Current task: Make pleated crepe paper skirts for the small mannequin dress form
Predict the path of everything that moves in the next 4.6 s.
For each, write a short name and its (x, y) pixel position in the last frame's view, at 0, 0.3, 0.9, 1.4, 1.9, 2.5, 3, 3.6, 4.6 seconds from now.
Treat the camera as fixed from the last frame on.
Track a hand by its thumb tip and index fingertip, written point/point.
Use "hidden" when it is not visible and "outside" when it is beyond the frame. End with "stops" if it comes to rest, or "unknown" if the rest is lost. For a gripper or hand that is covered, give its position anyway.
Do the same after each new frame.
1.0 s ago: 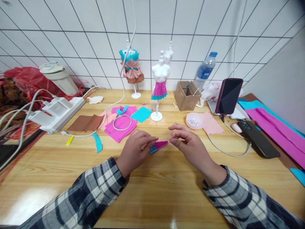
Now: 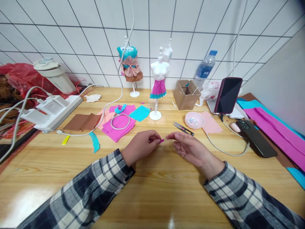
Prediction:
pleated magenta crepe paper with blue trim: (161, 141) (161, 139) hidden hidden (156, 148) hidden hidden hidden (160, 144)
left hand: (162, 140)/(162, 142) (162, 140)/(162, 135) (160, 144)/(170, 141) (160, 145)/(172, 144) (160, 144)/(162, 137) (156, 146)/(168, 145) (158, 146)/(169, 144) (156, 146)/(169, 141) (160, 145)/(162, 137)
right hand: (174, 136)/(171, 136) (175, 138)/(172, 135) (173, 140)/(171, 140) (175, 143)/(172, 145) (172, 135)/(169, 135) (170, 143)/(170, 144) (174, 141)/(173, 146) (171, 139)/(171, 139) (173, 137)/(169, 137)

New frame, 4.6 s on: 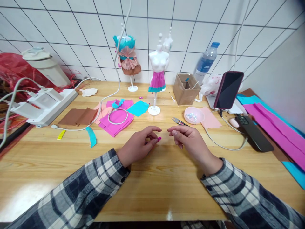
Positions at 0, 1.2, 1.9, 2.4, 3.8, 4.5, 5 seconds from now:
pleated magenta crepe paper with blue trim: (158, 139) (161, 144) (157, 141) (155, 151) (155, 146) stops
left hand: (158, 140)/(161, 132) (161, 144)/(168, 142) (156, 142)/(162, 132) (161, 147)/(162, 140) (160, 146)/(163, 136) stops
right hand: (171, 132)/(167, 131) (171, 142)/(171, 142) (168, 137)/(168, 138) (166, 139)/(168, 141) (166, 144)/(164, 145) (165, 145)/(162, 146) (166, 140)/(163, 134)

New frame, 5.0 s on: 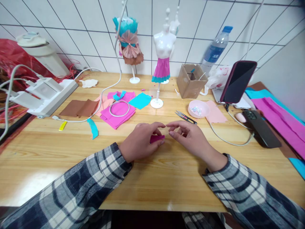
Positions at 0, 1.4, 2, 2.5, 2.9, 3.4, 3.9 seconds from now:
left hand: (163, 140)/(166, 129) (162, 140)/(160, 137) (161, 137)/(159, 134) (161, 139)/(159, 134) (165, 139)/(159, 133) (163, 139)/(155, 131) (163, 141)/(159, 138)
right hand: (169, 133)/(166, 127) (168, 139)/(164, 121) (168, 140)/(166, 140) (168, 139)/(166, 140) (170, 140)/(166, 139) (171, 140)/(166, 141) (166, 140)/(164, 140)

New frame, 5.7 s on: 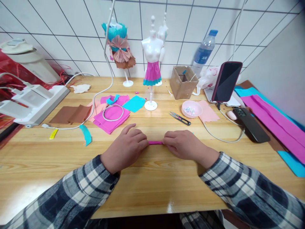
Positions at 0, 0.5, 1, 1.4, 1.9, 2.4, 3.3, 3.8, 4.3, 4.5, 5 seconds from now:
pleated magenta crepe paper with blue trim: (154, 142) (155, 143) (153, 143) (149, 136) (148, 133) (151, 128) (153, 131) (156, 131) (154, 129) (152, 131) (152, 136)
left hand: (143, 145)/(148, 146) (144, 145)/(148, 147) (144, 144)/(149, 143) (145, 137)/(138, 135) (150, 138)/(147, 130) (155, 119)/(156, 121) (152, 129)/(152, 130) (156, 131)/(153, 128) (153, 127)/(148, 128) (154, 126)/(151, 125) (154, 128)/(151, 126)
right hand: (169, 144)/(167, 146) (181, 136)/(166, 135) (170, 145)/(162, 146) (161, 134)/(155, 120) (148, 131)/(145, 131) (156, 121)/(154, 124) (160, 120)/(156, 118) (156, 126)/(155, 128) (158, 122)/(160, 127) (157, 125)/(158, 125) (158, 125)/(157, 127)

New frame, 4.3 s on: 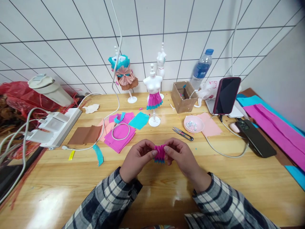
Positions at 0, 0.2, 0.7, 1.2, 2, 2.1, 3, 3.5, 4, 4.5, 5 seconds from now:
pleated magenta crepe paper with blue trim: (160, 153) (158, 155) (158, 160) (156, 159) (160, 153) (160, 152) (159, 156) (160, 158) (164, 157) (162, 156) (160, 161)
left hand: (158, 152)/(154, 151) (160, 152)/(157, 149) (159, 153)/(157, 149) (159, 151)/(152, 150) (162, 154)/(158, 153) (160, 155)/(156, 153) (158, 151)/(157, 151) (161, 155)/(159, 156) (157, 156)/(160, 156) (157, 160)/(161, 160) (157, 160)/(160, 161)
right hand: (163, 147)/(165, 150) (162, 150)/(164, 148) (163, 150)/(162, 150) (158, 157)/(160, 153) (163, 154)/(162, 142) (162, 154)/(159, 145) (163, 153)/(163, 146) (162, 156)/(163, 155) (162, 160)/(162, 156) (164, 162)/(164, 163) (164, 163)/(163, 163)

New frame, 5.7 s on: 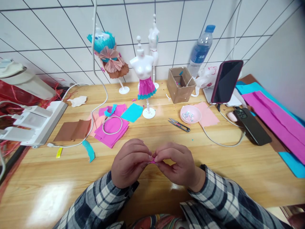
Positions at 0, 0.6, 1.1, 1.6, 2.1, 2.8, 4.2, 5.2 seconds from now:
pleated magenta crepe paper with blue trim: (153, 160) (155, 156) (153, 156) (152, 152) (153, 151) (180, 143) (159, 148) (156, 141)
small white dress form with magenta skirt: (146, 83) (146, 83) (146, 83) (146, 83) (146, 83) (143, 86) (137, 102) (137, 102)
left hand: (149, 161)/(153, 161) (147, 157)/(150, 157) (148, 145)/(148, 142) (147, 143)/(147, 143) (148, 143)/(148, 143) (154, 69)/(144, 64) (153, 140)/(155, 140) (152, 146)/(154, 144)
right hand: (157, 163)/(155, 165) (155, 164)/(154, 149) (156, 149)/(157, 147) (157, 145)/(157, 143) (154, 149)/(152, 138) (194, 138)/(186, 128) (164, 142)/(157, 134) (161, 146)/(156, 140)

